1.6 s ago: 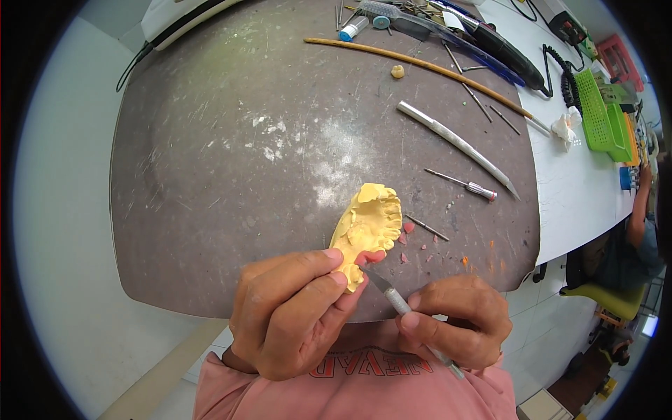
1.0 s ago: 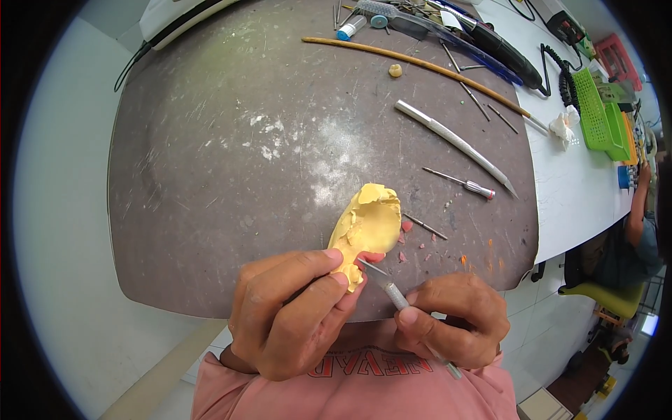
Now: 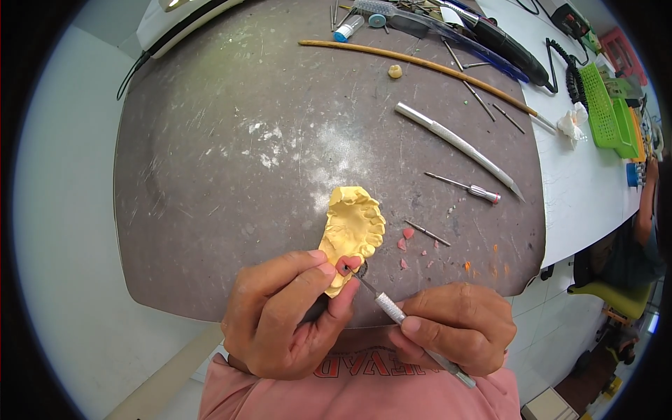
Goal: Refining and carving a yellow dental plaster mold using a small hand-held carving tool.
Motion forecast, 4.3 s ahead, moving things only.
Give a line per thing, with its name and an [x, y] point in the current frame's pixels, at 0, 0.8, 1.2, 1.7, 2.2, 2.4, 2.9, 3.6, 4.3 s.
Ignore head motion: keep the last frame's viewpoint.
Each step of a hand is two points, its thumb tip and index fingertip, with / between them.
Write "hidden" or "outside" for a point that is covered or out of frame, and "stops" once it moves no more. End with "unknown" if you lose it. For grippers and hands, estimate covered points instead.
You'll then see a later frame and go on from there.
yellow dental plaster mold: [352, 233] [355, 227] [352, 227] [355, 217] [354, 216] [353, 215] [354, 215] [370, 221] [366, 217]
silver craft knife: [414, 331] [428, 333] [430, 333] [428, 303] [435, 301] [423, 296] [428, 301] [489, 279] [420, 213]
left hand: [351, 279]/[329, 266] [346, 278]/[337, 264] [347, 273]/[330, 258] [351, 271]/[333, 252] [355, 269]/[334, 242] [356, 266]/[332, 241] [355, 269]/[334, 242] [331, 268]/[334, 242] [338, 255]/[343, 243]
right hand: [384, 330]/[404, 317] [394, 331]/[417, 322] [392, 334]/[418, 323] [402, 316]/[426, 309] [407, 311]/[425, 307] [402, 299]/[412, 296] [406, 308]/[414, 303] [420, 307]/[435, 279] [385, 249]/[389, 223]

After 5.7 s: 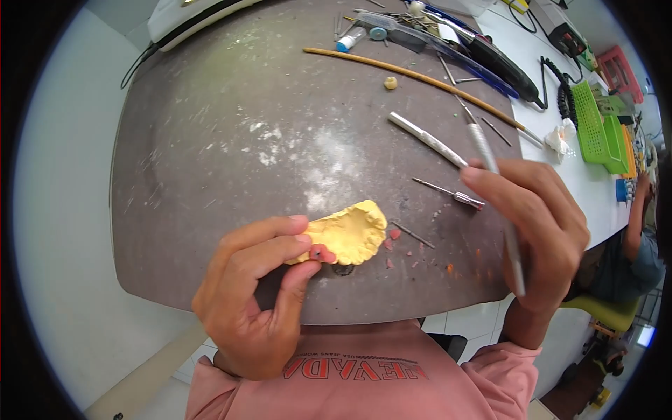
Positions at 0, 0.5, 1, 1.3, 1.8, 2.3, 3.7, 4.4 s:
yellow dental plaster mold: [345, 235] [346, 240] [345, 237] [343, 225] [336, 218] [325, 245] hidden [340, 246]
silver craft knife: [498, 189] [397, 193] [397, 193] [397, 193] [394, 178] [534, 233] [392, 335] [393, 335]
left hand: [304, 256]/[299, 240] [303, 260]/[297, 242] [304, 261]/[297, 244] [308, 256]/[301, 237] [334, 264]/[299, 229] [297, 290]/[380, 182] unknown
right hand: [491, 201]/[489, 165] [463, 247]/[463, 220] [474, 198]/[480, 177] [470, 218]/[473, 193] [414, 210]/[400, 184] [480, 272]/[517, 212] [345, 308]/[378, 305] [342, 313]/[383, 308]

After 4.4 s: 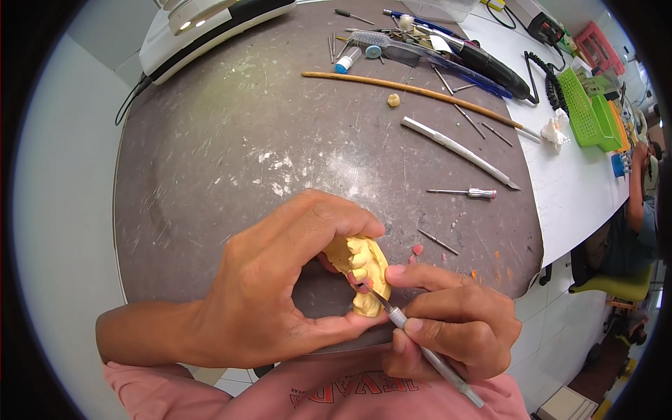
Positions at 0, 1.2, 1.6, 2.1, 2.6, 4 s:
silver craft knife: [426, 346] [427, 347] [481, 331] [506, 328] [427, 352] [452, 344]
left hand: [363, 307]/[376, 230] [366, 306]/[372, 231] [369, 310]/[376, 232] [361, 308]/[347, 222] [368, 311]/[362, 246] [353, 321]/[382, 206]
right hand: [374, 334]/[414, 323] [385, 335]/[420, 320] [444, 304]/[475, 296] [472, 318]/[498, 302] [386, 323]/[411, 321] [390, 325]/[422, 307]

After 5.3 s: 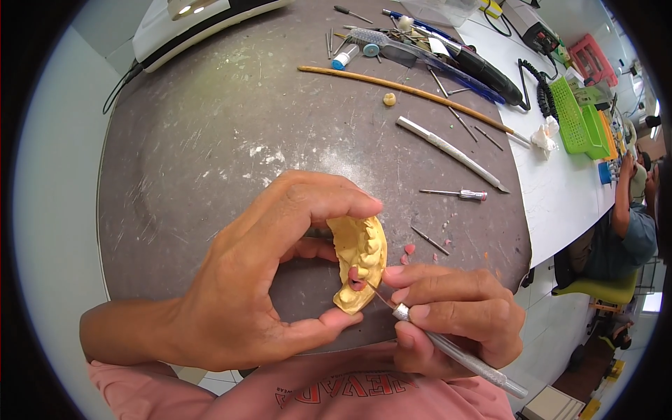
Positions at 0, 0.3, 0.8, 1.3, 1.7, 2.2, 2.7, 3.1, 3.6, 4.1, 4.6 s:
yellow dental plaster mold: [359, 258] [358, 258] [344, 244] [333, 265] [322, 268] [327, 274] [323, 278] [322, 280] [320, 284] stops
silver craft knife: [444, 342] [439, 342] [476, 342] [469, 311] [439, 328] [430, 336] [421, 333] [414, 337] [409, 338] [412, 342] [426, 344]
left hand: [347, 319]/[375, 205] [345, 319]/[375, 203] [351, 308]/[360, 191] [314, 297]/[332, 227] [299, 289]/[320, 234] [305, 298]/[323, 238] [313, 304]/[325, 242] [311, 306]/[320, 246] [306, 308]/[316, 253] [303, 306]/[314, 254] [307, 309]/[309, 252]
right hand: [376, 322]/[411, 306] [373, 321]/[406, 307] [405, 327]/[450, 317] [418, 299]/[455, 282] [391, 312]/[409, 302] [384, 315]/[412, 312] [377, 314]/[399, 311] [376, 321]/[391, 317] [374, 331]/[384, 318] [376, 336]/[388, 322] [386, 342]/[403, 331]

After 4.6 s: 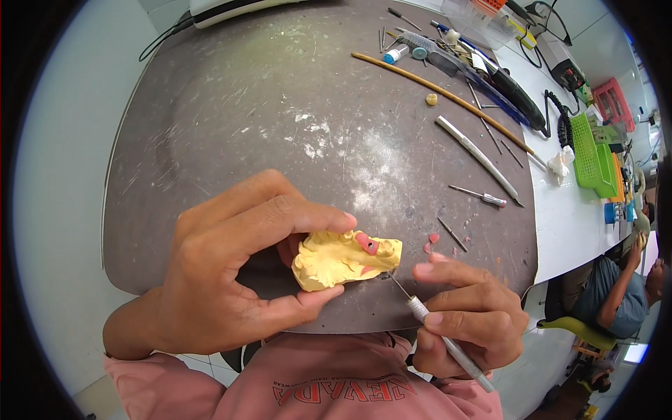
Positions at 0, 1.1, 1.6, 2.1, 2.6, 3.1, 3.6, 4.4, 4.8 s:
yellow dental plaster mold: [342, 259] [346, 262] [344, 270] [349, 280] [350, 280] [350, 280] [351, 281] [351, 282] [347, 265]
silver craft knife: [441, 334] [478, 281] [472, 328] [421, 343] [415, 341] [415, 339] [415, 338] [434, 353] [443, 319]
left hand: [321, 285]/[342, 223] [346, 297]/[344, 218] [349, 299]/[330, 233] [361, 309]/[338, 255] [359, 307]/[337, 254] [354, 305]/[336, 254] [354, 304]/[336, 254] [355, 307]/[338, 254] [331, 298]/[317, 245]
right hand: [400, 328]/[421, 317] [444, 263]/[459, 251] [416, 325]/[447, 295] [383, 325]/[411, 320] [374, 323]/[397, 315] [376, 318]/[397, 311] [377, 317]/[398, 310] [385, 332]/[412, 321] [386, 300]/[404, 278]

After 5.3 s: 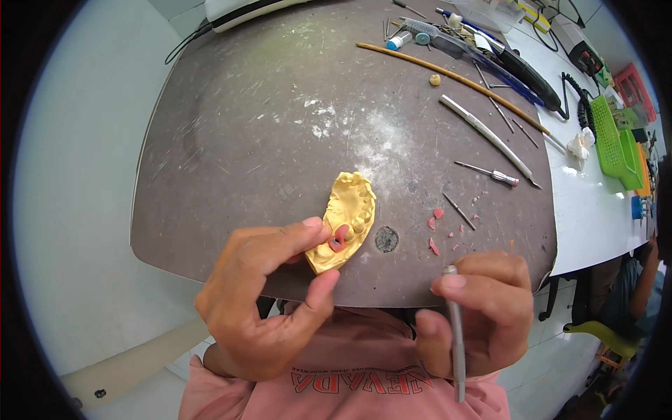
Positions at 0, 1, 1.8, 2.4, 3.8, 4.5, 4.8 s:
yellow dental plaster mold: [345, 222] [339, 221] [339, 222] [334, 224] [632, 230] [326, 186] [300, 182]
silver craft knife: [457, 325] [407, 321] [405, 327] [403, 328] hidden [591, 236] [606, 242]
orange plastic basket: hidden hidden hidden hidden hidden [596, 179] [590, 167]
left hand: [323, 275]/[308, 222] [329, 275]/[306, 241] [328, 277]/[311, 245] [321, 278]/[305, 245] unknown
right hand: [406, 309]/[443, 281] [364, 295]/[384, 284] [363, 297]/[373, 281] [361, 297]/[372, 280] unknown

